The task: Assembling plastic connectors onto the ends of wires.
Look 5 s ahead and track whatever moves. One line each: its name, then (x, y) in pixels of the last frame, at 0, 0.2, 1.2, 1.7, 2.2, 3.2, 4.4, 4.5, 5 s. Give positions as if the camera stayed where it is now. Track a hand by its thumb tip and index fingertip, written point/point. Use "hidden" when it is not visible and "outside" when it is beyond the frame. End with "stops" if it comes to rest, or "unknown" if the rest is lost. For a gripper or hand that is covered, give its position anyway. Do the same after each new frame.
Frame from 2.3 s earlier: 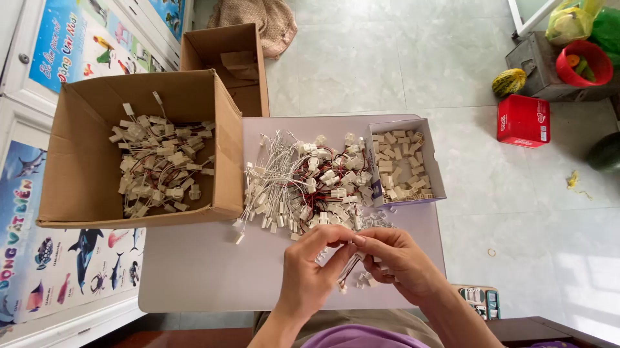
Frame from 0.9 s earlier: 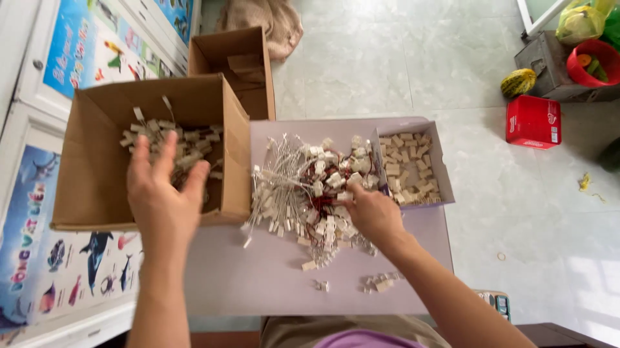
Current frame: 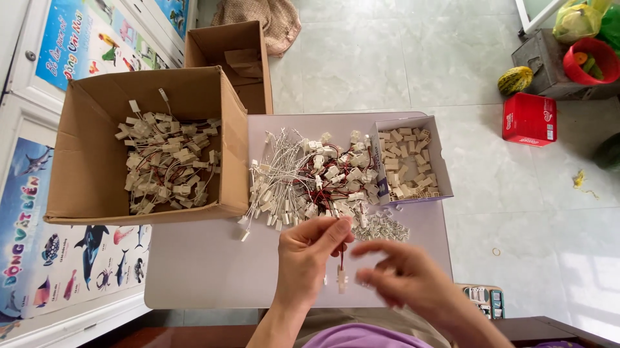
red and black wire with white plug: (342, 263) (352, 271) (321, 278) (328, 284) (333, 285) hidden (351, 266) (341, 272) (333, 269)
beige connector housing: hidden hidden (368, 239) (361, 251) (362, 262) (345, 267) (367, 251) (352, 262) (344, 266)
handful of beige connector housings: hidden hidden (388, 268) (401, 290) (397, 289) (376, 295) (394, 271) (380, 279) (373, 286)
left hand: (344, 224)/(351, 222) (361, 240)/(363, 243) (336, 248)/(343, 255) (341, 268)/(346, 279) (340, 279)/(340, 293) (335, 268)/(338, 281) (315, 264)/(312, 260) (315, 260)/(315, 251) (335, 265)/(335, 249)
right hand: (360, 269)/(354, 260) (371, 232)/(359, 225) (382, 229)/(357, 220) (372, 253)/(348, 237) (375, 250)/(357, 254) (355, 261)/(342, 259) (368, 241)/(360, 248) (351, 250)/(346, 261) (346, 254)/(338, 264)

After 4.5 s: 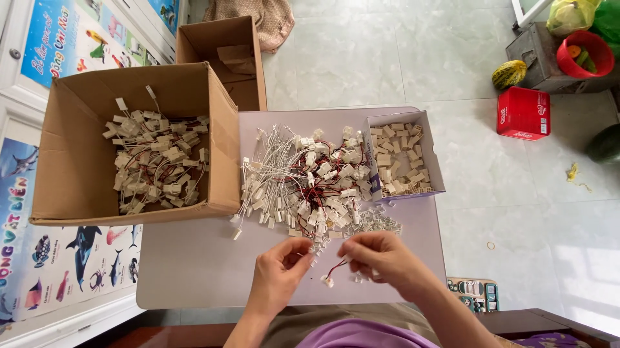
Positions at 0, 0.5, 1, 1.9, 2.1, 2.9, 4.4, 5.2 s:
red and black wire with white plug: (336, 268) (329, 265) (323, 264) (325, 284) (314, 299) (338, 283) (335, 272) hidden
white wire with white plug: (242, 218) (242, 218) (242, 218) (245, 216) (273, 245) (307, 292) (299, 311) (331, 255)
beige connector housing: (348, 258) (339, 262) (343, 254) (335, 257) (317, 276) (349, 255) (347, 249) (338, 251)
handful of beige connector housings: (375, 275) (369, 281) (376, 281) (359, 269) hidden hidden (382, 264) hidden
left hand: (311, 257)/(311, 248) (330, 261)/(330, 244) (334, 265)/(334, 250) (242, 228)/(238, 229) (270, 245)/(277, 248) (311, 245)/(323, 247) (323, 271)/(330, 284) (329, 264)/(335, 273)
right hand: (346, 246)/(341, 257) (342, 250)/(333, 259) (353, 248)/(352, 250) (333, 238)/(331, 254) (306, 259)/(299, 261) (339, 231)/(319, 220) (351, 226)/(340, 238) (341, 240)/(335, 242)

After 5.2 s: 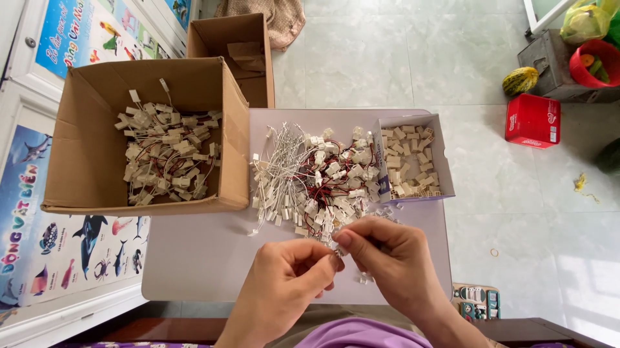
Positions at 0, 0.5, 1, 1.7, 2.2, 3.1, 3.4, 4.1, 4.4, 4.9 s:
red and black wire with white plug: hidden hidden (356, 250) (334, 260) (337, 252) hidden hidden (342, 238) (334, 254) (341, 276)
white wire with white plug: (335, 252) (282, 323) (331, 252) (331, 266) (273, 238) (109, 160) (109, 172) stops
beige connector housing: (342, 248) (342, 245) (376, 234) (347, 251) (351, 241) hidden hidden hidden hidden hidden
handful of beige connector housings: hidden hidden (404, 253) (390, 259) (379, 263) (403, 247) (399, 248) hidden hidden hidden
left hand: (333, 261)/(338, 270) (331, 253)/(338, 257) (309, 260)/(306, 258) (334, 236)/(338, 223) (347, 252)/(342, 235) (191, 139)/(179, 124) (321, 191)/(321, 196) (339, 214)/(344, 217) (331, 218)/(345, 229) (364, 249)/(372, 261)
right hand: (345, 237)/(339, 240) (344, 233)/(337, 238) (385, 214)/(375, 228) (348, 235)/(339, 246) (354, 225)/(355, 226) (396, 203)/(385, 210) (389, 204)/(377, 212) (346, 234)/(341, 238) (358, 241)/(348, 246) (367, 229)/(366, 240)

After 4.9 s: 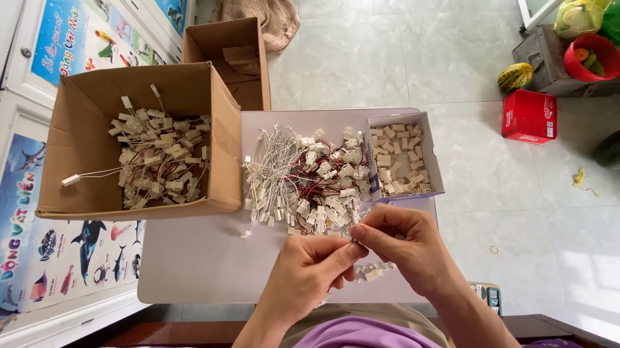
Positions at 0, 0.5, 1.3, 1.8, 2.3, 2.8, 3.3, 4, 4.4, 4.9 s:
red and black wire with white plug: (334, 276) (324, 285) (314, 295) (310, 295) (309, 304) (307, 292) (311, 292) (363, 258) (353, 260) (347, 265)
handful of beige connector housings: hidden (375, 259) (375, 261) (391, 260) (389, 264) hidden hidden hidden hidden hidden
beige connector housing: hidden hidden (357, 237) (362, 249) (360, 248) (349, 256) (348, 254) (384, 240) (373, 245) (364, 251)
left hand: (356, 248)/(365, 260) (338, 247)/(347, 256) (333, 262)/(340, 274) (338, 269)/(342, 280) (344, 272)/(346, 286) (336, 262)/(341, 271) (333, 260)/(341, 279) (300, 250)/(299, 249) (317, 260)/(314, 259) (315, 259)/(311, 255)
right hand: (360, 229)/(360, 239) (365, 224)/(349, 228) (364, 244)/(337, 237) (375, 236)/(356, 241) (373, 230)/(353, 240) (356, 242)/(341, 254) (358, 242)/(342, 248) (390, 223)/(380, 236) (375, 228)/(367, 241) (363, 237)/(355, 246)

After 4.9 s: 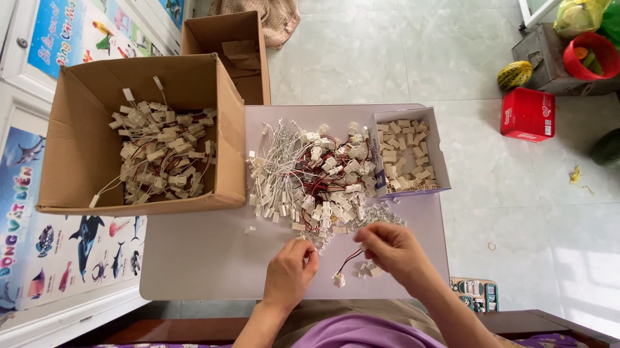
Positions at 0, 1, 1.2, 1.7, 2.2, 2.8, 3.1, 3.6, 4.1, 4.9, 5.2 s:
red and black wire with white plug: (347, 261) (340, 250) (338, 254) (332, 263) (317, 291) (352, 267) (352, 269) (351, 272) (346, 255) (339, 262) (341, 251)
beige connector housing: (364, 246) (350, 241) (352, 242) (350, 244) (320, 270) (357, 242) (358, 245) (360, 242) (357, 237) (356, 235) (349, 238)
white wire with white plug: hidden hidden hidden hidden (299, 230) (317, 263) (310, 294) (314, 285) (300, 314) stops
left hand: (315, 254)/(311, 250) (345, 251)/(340, 239) (347, 247)/(344, 232) (258, 225)/(251, 222) (292, 219)/(298, 219) (335, 236)/(340, 237) (338, 239)/(345, 246) (333, 239)/(341, 246) (336, 257)/(338, 271) stops
right hand: (363, 233)/(356, 242) (360, 231)/(354, 236) (358, 226)/(359, 234) (351, 222)/(349, 238) (305, 251)/(305, 264) (346, 218)/(336, 222) (346, 223)/(337, 227) (351, 217)/(338, 221) (360, 213)/(344, 222) (356, 211)/(342, 219) (347, 222)/(340, 217)

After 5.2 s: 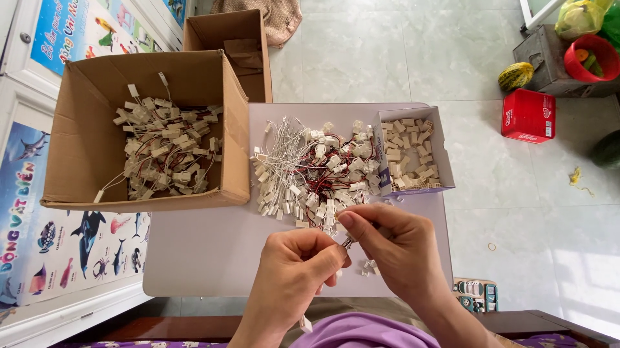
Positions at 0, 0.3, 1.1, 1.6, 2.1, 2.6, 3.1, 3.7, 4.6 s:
red and black wire with white plug: (344, 250) (352, 250) (371, 249) (354, 237) (340, 245) (339, 249) hidden hidden hidden
red and black wire with white plug: hidden hidden hidden hidden hidden hidden hidden (332, 206) (349, 240)
beige connector housing: (353, 237) (346, 241) (382, 235) (370, 234) (360, 239) (361, 238) hidden hidden hidden
white wire with white plug: (306, 315) (307, 315) (360, 275) (345, 239) (335, 247) hidden hidden hidden hidden
left hand: (340, 252)/(342, 266) (335, 244)/(341, 260) (328, 253)/(320, 251) (347, 238)/(344, 223) (363, 249)/(353, 237) (357, 247)/(351, 231) (352, 248)/(348, 232) (295, 193)/(292, 188) (348, 236)/(358, 245)
right hand: (351, 221)/(343, 216) (345, 225)/(338, 221) (378, 219)/(373, 231) (374, 221)/(368, 228) (366, 224)/(362, 231) (373, 230)/(364, 223) (359, 232)/(361, 238) (320, 211)/(336, 203) (360, 221)/(349, 213)

